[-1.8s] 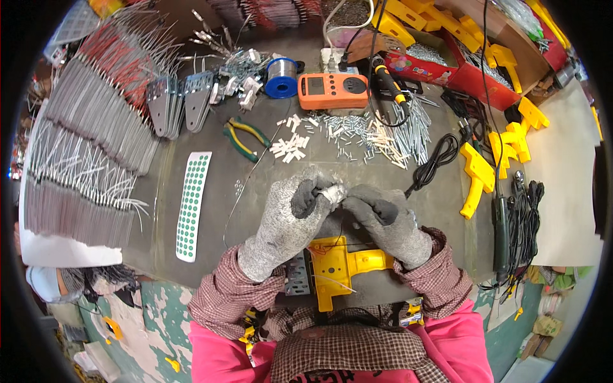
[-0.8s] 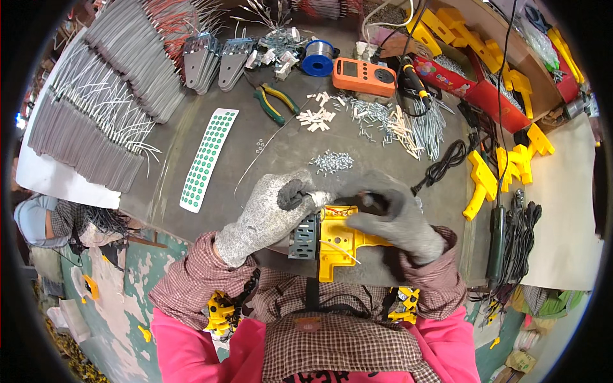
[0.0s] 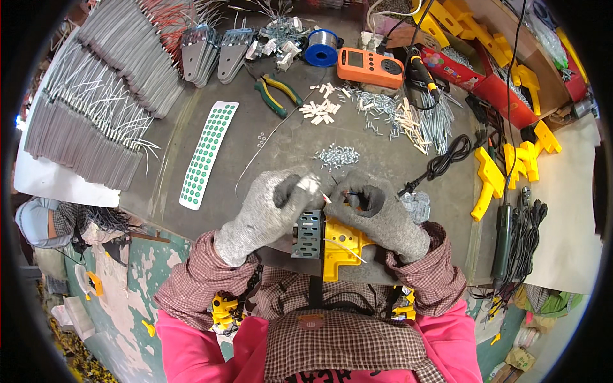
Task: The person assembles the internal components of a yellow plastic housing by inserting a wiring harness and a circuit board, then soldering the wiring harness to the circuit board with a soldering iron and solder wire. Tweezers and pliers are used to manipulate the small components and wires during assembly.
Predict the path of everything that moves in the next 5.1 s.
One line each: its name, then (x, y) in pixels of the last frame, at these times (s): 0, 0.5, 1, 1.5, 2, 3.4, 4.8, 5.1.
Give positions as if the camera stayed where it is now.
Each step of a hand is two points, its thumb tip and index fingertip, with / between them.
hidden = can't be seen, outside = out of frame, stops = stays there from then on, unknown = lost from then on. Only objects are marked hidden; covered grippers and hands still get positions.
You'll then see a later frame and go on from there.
yellow plastic housing with metal plate and wires: (342, 241) (342, 236) (341, 237) (353, 229) (342, 238) stops
left hand: (309, 192)/(309, 195) (312, 173)/(298, 181) (314, 194)/(297, 183) (333, 257)/(345, 239) (327, 210)/(332, 198) (343, 219)/(338, 190) (331, 215)/(327, 198) (346, 216)/(342, 195)
right hand: (328, 213)/(333, 200) (382, 210)/(374, 200) (343, 214)/(333, 207) (344, 201)/(339, 197) (339, 215)/(339, 214) (355, 201)/(353, 198) (361, 204)/(355, 204) (360, 212)/(356, 208)

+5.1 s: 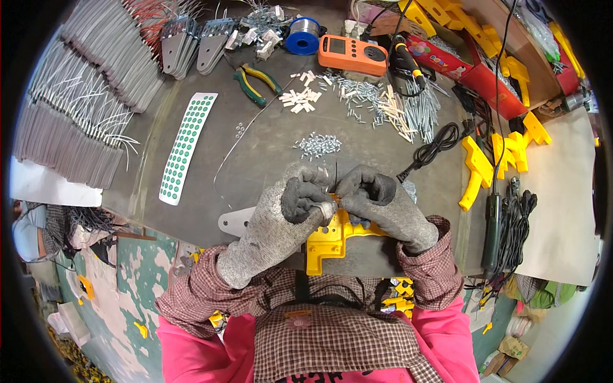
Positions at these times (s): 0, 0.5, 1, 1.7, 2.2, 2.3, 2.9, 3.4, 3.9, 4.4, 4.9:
left hand: (329, 208)/(325, 185) (329, 215)/(325, 199) (329, 214)/(327, 184) (328, 220)/(349, 184) (324, 221)/(341, 176) (314, 203)/(321, 162) (326, 212)/(330, 195) (329, 229)/(330, 215) (324, 198)/(320, 183) (321, 184)/(316, 171) (326, 198)/(313, 204)
right hand: (344, 203)/(340, 199) (342, 209)/(340, 198) (338, 212)/(335, 203) (336, 217)/(333, 203) (339, 219)/(336, 206) (340, 216)/(333, 192) (355, 231)/(351, 193) (381, 178)/(375, 174) (350, 186)/(335, 187) (338, 197)/(324, 191) (337, 195)/(327, 184)

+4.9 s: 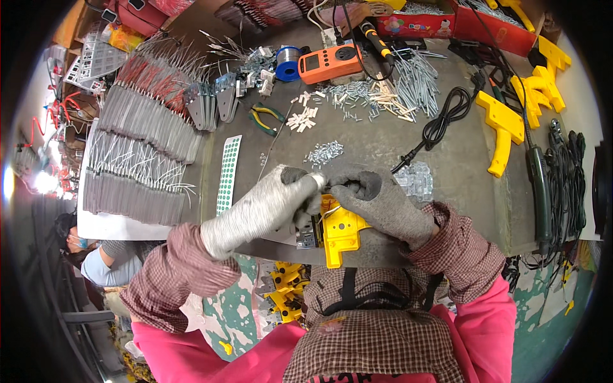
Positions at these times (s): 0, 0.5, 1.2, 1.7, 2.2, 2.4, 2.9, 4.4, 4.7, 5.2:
small white insulating sleeve: hidden hidden hidden hidden hidden (305, 124) (315, 182) (340, 179) (337, 177) (332, 173)
left hand: (320, 199)/(315, 206) (323, 193)/(309, 199) (318, 206)/(311, 200) (319, 203)/(309, 206) (303, 138)/(309, 126) (302, 128)/(304, 118) (309, 188)/(313, 176) (304, 200)/(308, 187) (313, 205)/(315, 196) (255, 106)/(248, 96)
right hand: (335, 193)/(331, 186) (335, 196)/(328, 187) (336, 198)/(330, 192) (335, 197)/(331, 193) (342, 192)/(340, 192) (345, 190)/(341, 186) (340, 192)/(339, 192) (325, 205)/(327, 175) (320, 207)/(316, 192) (364, 117)/(363, 102)

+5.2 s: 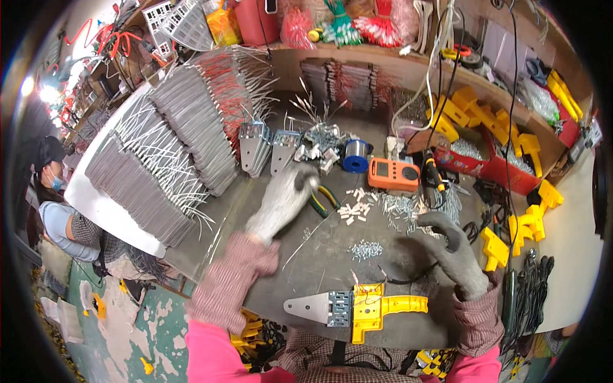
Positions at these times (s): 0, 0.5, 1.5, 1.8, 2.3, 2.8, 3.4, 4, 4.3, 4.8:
white and metal thermostat switch: hidden hidden (301, 225) (268, 178) hidden hidden hidden hidden hidden (348, 356)
left hand: (317, 183)/(311, 169) (314, 159)/(312, 149) (294, 192)/(308, 192) (268, 175)/(289, 166) (341, 357)/(359, 337) (325, 336)/(333, 305) (338, 338)/(339, 287) (343, 350)/(370, 311) (342, 343)/(366, 316) (353, 341)/(357, 317)
right hand: (422, 240)/(421, 226) (331, 159)/(318, 128) (328, 163)/(322, 151) (378, 255)/(383, 257) (375, 356)/(369, 346) (440, 339)/(433, 332) (408, 319)/(404, 309) (379, 331)/(381, 312) (358, 352)/(358, 340) (344, 379)/(355, 354)

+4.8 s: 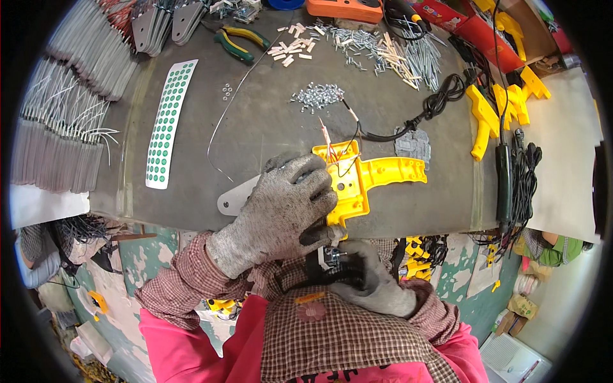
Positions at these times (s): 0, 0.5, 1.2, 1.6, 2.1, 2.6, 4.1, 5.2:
yellow plastic housing with metal plate and wires: (345, 184) (345, 185) (343, 181) (344, 179) (339, 179) (338, 185) (358, 179) (360, 173)
white and metal thermostat switch: (330, 257) (372, 247) (353, 202) (350, 211) (350, 201) (348, 206) stops
black and yellow soldering iron: (406, 11) (406, 11) (406, 11) (406, 11) (406, 11) (406, 11) (446, 192) (457, 188)
piece of solder wire: (219, 122) (219, 122) (219, 122) (219, 122) (219, 122) (226, 106) hidden (357, 135)
left hand: (333, 236)/(331, 199) (330, 232)/(331, 198) (335, 247)/(350, 174) (334, 253)/(352, 179) (332, 251)/(346, 180) (212, 192)/(218, 173) (339, 196)/(356, 140) (364, 198)/(350, 153)
right hand: (333, 289)/(339, 251) (372, 257)/(374, 227) (358, 218)/(352, 180) (357, 229)/(342, 189) (362, 227)/(335, 205) (390, 195)/(389, 165) (474, 203)/(474, 186) (476, 198)/(483, 186)

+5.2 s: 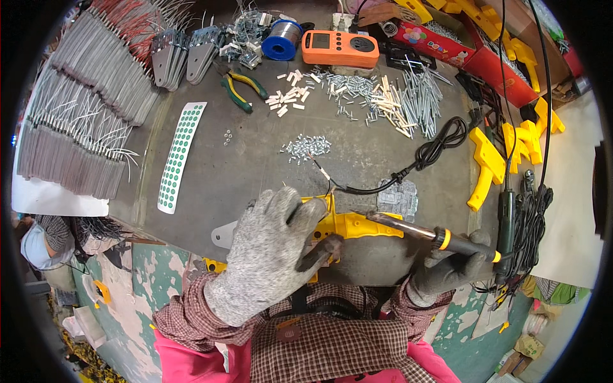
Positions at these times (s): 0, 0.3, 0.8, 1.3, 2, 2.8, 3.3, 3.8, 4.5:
yellow plastic housing with metal plate and wires: (328, 226) (324, 231) (312, 226) stops
black and yellow soldering iron: (445, 239) (447, 235) (457, 210) (397, 141) (391, 138) (415, 239) (403, 202) (391, 179) (390, 180)
piece of solder wire: (311, 198) (294, 198) (262, 197) (275, 186) (272, 178) hidden hidden hidden hidden
left hand: (330, 249)/(319, 208) (309, 222)/(308, 199) (250, 202)/(247, 175) (272, 196)/(268, 166) (272, 192)/(271, 159) (286, 264)/(298, 238) (287, 254)/(301, 229) (293, 255)/(312, 226) (290, 279)/(296, 266)
right hand: (462, 252)/(474, 238) (437, 241)/(486, 243) (506, 224)/(485, 194) (441, 116)/(417, 114) (439, 112)/(422, 131) (473, 239)/(456, 221) (461, 171)/(438, 165) (435, 134)/(414, 139) (432, 140)/(413, 143)

